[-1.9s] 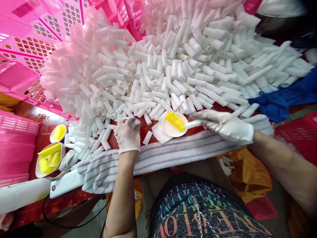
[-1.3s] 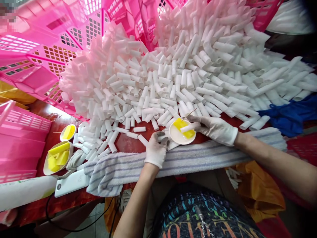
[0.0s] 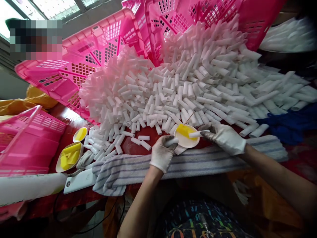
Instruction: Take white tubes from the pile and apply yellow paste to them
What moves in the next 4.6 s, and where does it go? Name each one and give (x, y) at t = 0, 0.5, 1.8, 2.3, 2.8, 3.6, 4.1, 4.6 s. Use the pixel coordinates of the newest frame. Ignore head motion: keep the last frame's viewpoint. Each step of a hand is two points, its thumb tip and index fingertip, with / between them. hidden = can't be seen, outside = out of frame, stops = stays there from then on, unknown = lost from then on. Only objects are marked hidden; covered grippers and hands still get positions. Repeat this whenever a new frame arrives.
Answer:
thin wooden stick: (189, 119) (189, 119) (189, 119) (191, 122) (193, 125) (198, 137) (190, 137) (182, 137)
white tube: (171, 142) (182, 146) hidden hidden hidden hidden hidden hidden
left hand: (175, 143)/(172, 137) (192, 148)/(185, 142) (197, 151)/(174, 131) (192, 150)/(177, 129) stops

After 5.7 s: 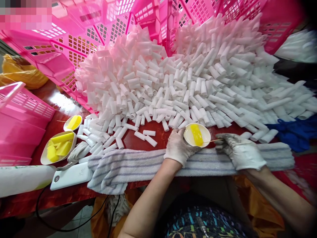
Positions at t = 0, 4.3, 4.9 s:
white tube: hidden (225, 132) (205, 134)
white tube: (151, 141) (162, 135) (168, 135)
left hand: (203, 148)/(187, 127) (165, 137)/(163, 132) (172, 136)/(166, 131)

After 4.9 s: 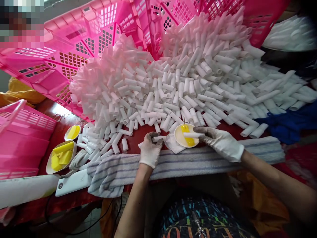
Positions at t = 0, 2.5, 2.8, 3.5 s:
white tube: (142, 134) (142, 134) (147, 149) (165, 138)
left hand: (162, 139)/(157, 134) (202, 151)/(204, 147) (144, 151)/(145, 144) (166, 140)/(164, 135)

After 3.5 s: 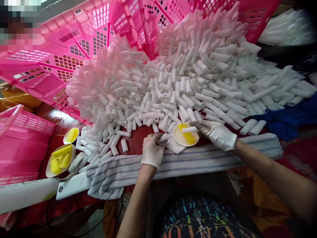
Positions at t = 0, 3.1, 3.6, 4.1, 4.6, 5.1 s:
white tube: hidden (208, 137) (199, 135) (191, 133) (193, 136) (204, 142)
white tube: hidden (161, 135) (167, 135) (167, 135) (165, 137) (176, 146)
left hand: (164, 140)/(163, 135) (163, 135)/(160, 132) (171, 137)/(167, 131) (170, 136)/(167, 131) (168, 136)/(164, 135) (184, 148)/(180, 144)
right hand: (195, 125)/(191, 126) (207, 130)/(206, 131) unknown

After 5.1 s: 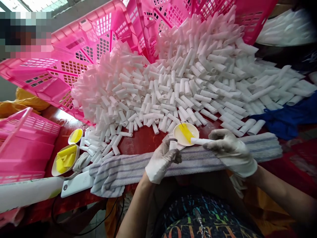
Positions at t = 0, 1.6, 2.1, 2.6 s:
white tube: (202, 141) (204, 162) hidden hidden
white tube: (173, 145) (197, 161) hidden hidden
white tube: hidden (251, 127) (251, 127) (231, 125)
left hand: (181, 147)/(178, 144) (198, 143)/(198, 161) (160, 128)/(158, 125) (150, 134)/(148, 125)
right hand: (201, 142)/(210, 145) (203, 156)/(210, 165) (242, 138)/(246, 139) (228, 116)/(227, 119)

